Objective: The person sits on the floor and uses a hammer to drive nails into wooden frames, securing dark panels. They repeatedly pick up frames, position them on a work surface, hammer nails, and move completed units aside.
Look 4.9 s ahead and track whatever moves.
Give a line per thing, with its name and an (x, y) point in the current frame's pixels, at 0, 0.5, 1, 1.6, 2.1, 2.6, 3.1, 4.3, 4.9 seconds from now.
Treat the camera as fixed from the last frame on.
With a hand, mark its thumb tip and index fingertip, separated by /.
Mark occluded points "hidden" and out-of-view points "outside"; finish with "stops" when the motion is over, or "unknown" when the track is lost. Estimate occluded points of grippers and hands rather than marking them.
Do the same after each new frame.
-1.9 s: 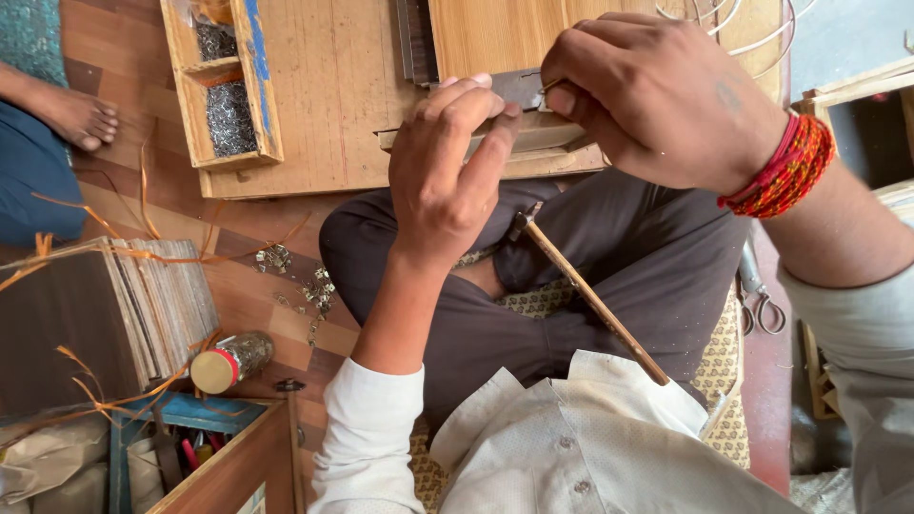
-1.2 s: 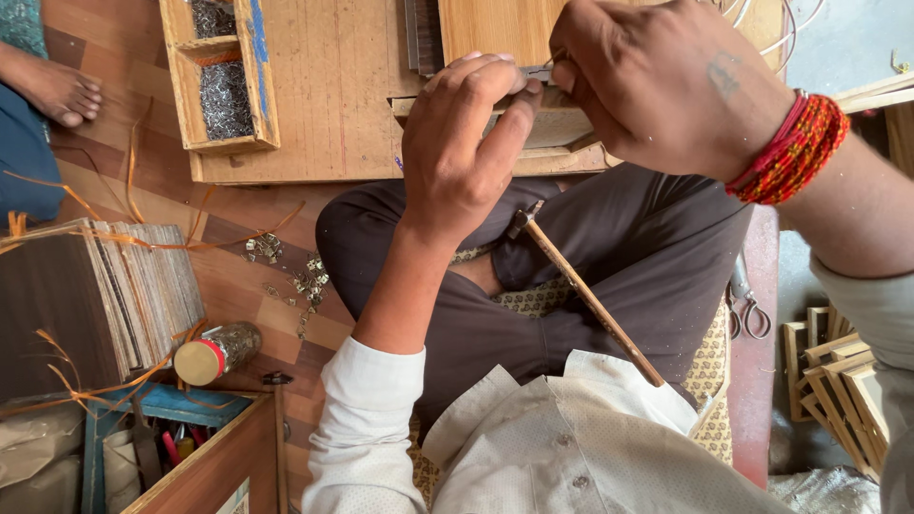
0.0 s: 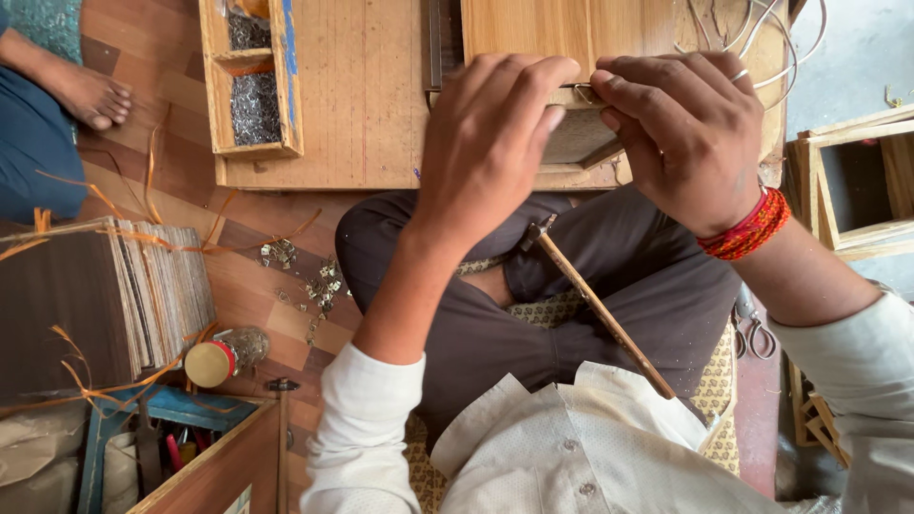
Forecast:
wooden-handled claw hammer: (597, 306) (597, 306) (597, 306) (597, 306) (589, 283) (591, 166) (633, 152) (597, 157) (714, 180)
wooden frame with dark backing panel: (564, 128) (528, 66) outside (526, 2) (559, 7) (576, 16) (570, 28) (562, 28) (572, 3)
small triangular metal hanger: (584, 93) (570, 42) outside (545, 95) stops
left hand: (565, 96)/(565, 58) (260, 98)/(258, 90) (268, 88)/(263, 86) (396, 40)/(394, 32) (549, 76)/(545, 70) (560, 78)/(549, 75) (546, 83)/(550, 67) (537, 89)/(542, 31) (366, 49)/(367, 25)
right hand: (609, 102)/(608, 80) (605, 45)/(603, 26) (598, 11)/outside (557, 91)/(556, 22) (611, 271)/(609, 208) (651, 190)/(650, 128) (668, 169)/(688, 113) (637, 197)/(637, 146) (730, 223)/(746, 183)

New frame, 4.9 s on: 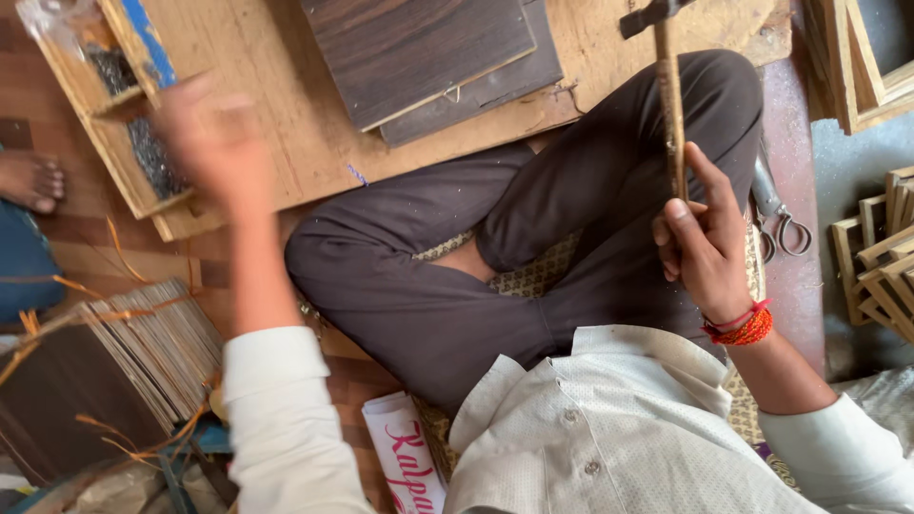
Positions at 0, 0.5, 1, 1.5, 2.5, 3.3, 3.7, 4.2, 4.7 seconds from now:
wooden-handled claw hammer: (673, 121) (586, 127) (620, 114) (591, 110) (578, 122) (591, 225) (579, 295) stops
wooden frame with dark backing panel: (417, 36) (417, 36) (417, 36) (411, 18) (388, 53) (410, 28) outside outside outside
left hand: (235, 109)/(222, 87) (154, 135)/(148, 138) (430, 45)/(427, 40) (517, 41)/(500, 32) (483, 59)/outside (425, 87)/(365, 43) (351, 98)/(343, 89) (534, 121)/(520, 58) (387, 154)/(377, 144)
right hand: (673, 204)/(689, 147) (604, 197)/(607, 143) (638, 194)/(648, 131) (634, 175)/(628, 116) (615, 195)/(609, 148) (624, 297)/(616, 243) (593, 264)/(600, 214) (638, 162)/(658, 109) outside

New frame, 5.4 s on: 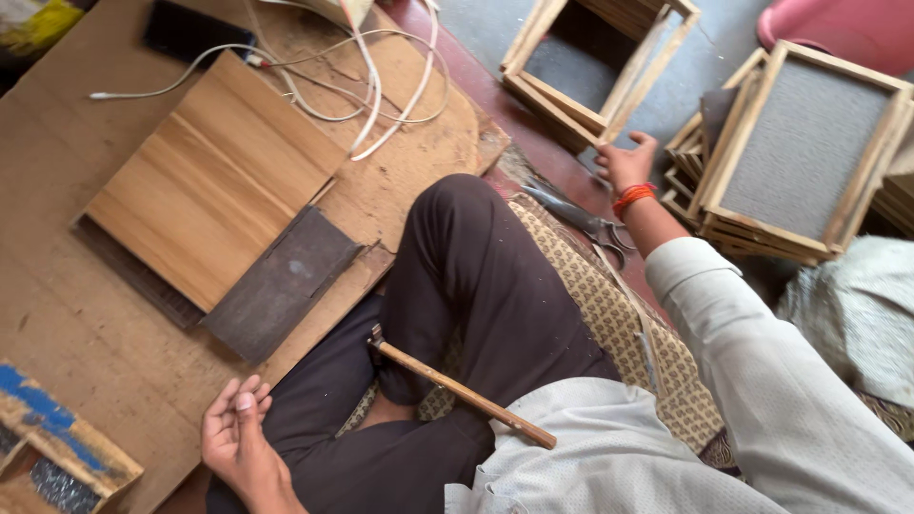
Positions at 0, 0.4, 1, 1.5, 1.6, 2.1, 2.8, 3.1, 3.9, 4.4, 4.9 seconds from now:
wooden-handled claw hammer: (460, 391) (460, 391) (460, 391) (460, 391) (460, 391) (449, 398) (369, 289) (312, 299) (294, 303) (326, 354) (438, 413)
open rectangular wooden frame: (600, 54) (609, 41) (350, 221) (259, 295) (251, 308) (39, 369) (119, 317) (126, 325) (126, 339) (119, 330) (71, 327)
left hand: (245, 392)/(236, 382) (254, 379)/(245, 368) (117, 416)/(67, 366) (54, 509)/(53, 445) outside/(38, 464) (109, 375)/(79, 374) (211, 314)/(199, 320) (197, 317)/(185, 322) (195, 321)/(181, 327) (192, 329)/(184, 330) (128, 330)/(108, 329)
right hand: (597, 140)/(630, 127) (626, 123)/(623, 119) (533, 222)/(516, 200) (470, 254)/(446, 233) (449, 256)/(431, 239) (425, 450)/(384, 407) (363, 348)/(325, 307) (322, 347)/(275, 328) (312, 340)/(273, 322) (359, 400)/(311, 371) (451, 446)/(431, 404)

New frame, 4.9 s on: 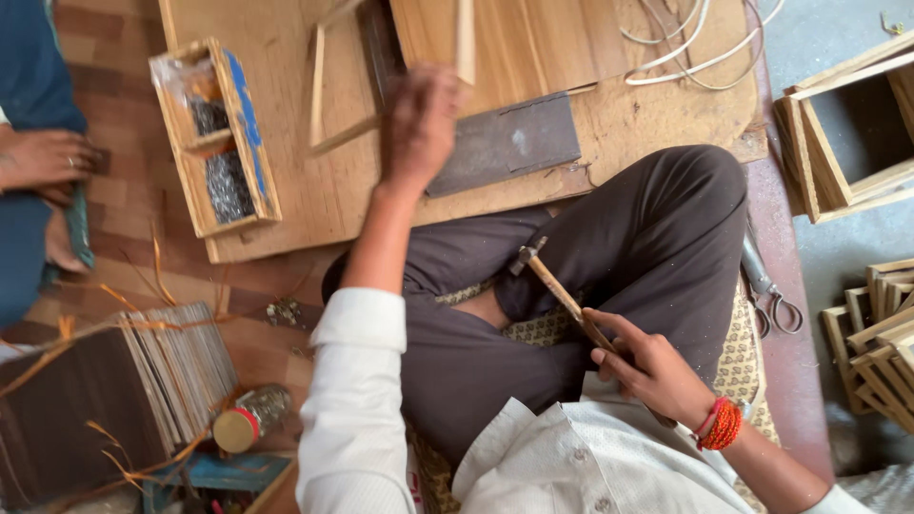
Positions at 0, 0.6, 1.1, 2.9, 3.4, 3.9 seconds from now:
wooden-handled claw hammer: (588, 326) (609, 332) (609, 332) (504, 152) (501, 150) (510, 174)
open rectangular wooden frame: (388, 60) (461, 148) (461, 186) (417, 122) (410, 120) (404, 121)
left hand: (459, 84)/(450, 72) (231, 130)/(254, 124) (276, 150)/(305, 150) (351, 114)/(357, 117) (349, 110)/(352, 112) (347, 118)/(324, 112)
right hand: (596, 355)/(590, 314) (618, 271)/(614, 208) (669, 266)/(631, 229) (521, 198)/(507, 158) (520, 198)/(500, 157) (539, 221)/(518, 173)

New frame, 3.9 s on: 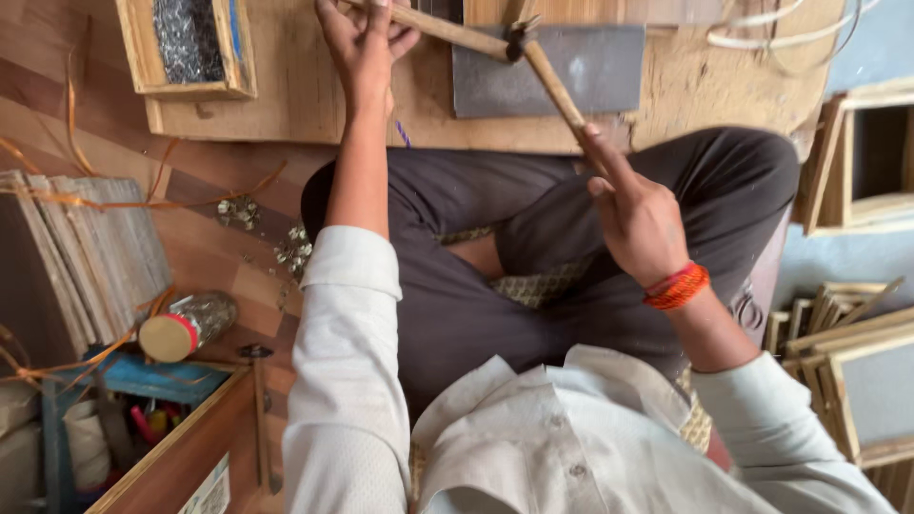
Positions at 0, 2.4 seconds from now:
wooden-handled claw hammer: (574, 121) (614, 291)
open rectangular wooden frame: (450, 17) (541, 28)
right hand: (597, 187)/(596, 125) (650, 117)/(666, 87)

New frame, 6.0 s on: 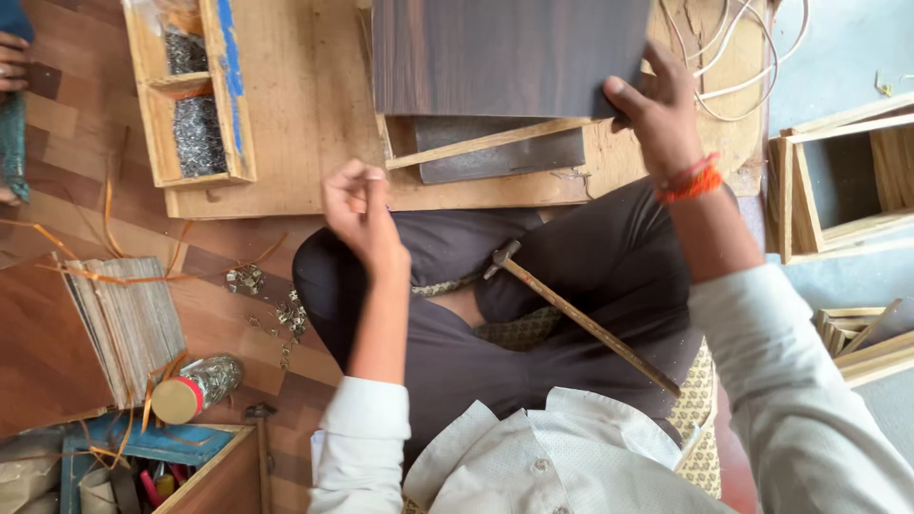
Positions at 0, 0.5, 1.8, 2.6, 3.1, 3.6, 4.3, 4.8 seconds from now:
open rectangular wooden frame: (493, 86) (486, 71) (477, 83) (471, 80) (440, 81) stops
dark wood-grain panel: (507, 43) (485, 52) (453, 62) (426, 62) (398, 71) (448, 50) outside (488, 67)
left hand: (386, 172)/(367, 161) (395, 162)/(383, 137) (379, 158)/(369, 147) (373, 152)/(358, 142) (337, 149)/(323, 132) (354, 151)/(340, 134) outside unknown
right hand: (604, 86)/(624, 39) (592, 116)/(589, 88) (580, 114)/(576, 85) (562, 133)/(566, 111) (529, 137)/(524, 113) (552, 133)/(553, 117) (628, 131)/(706, 44) (535, 92)/(570, 41)

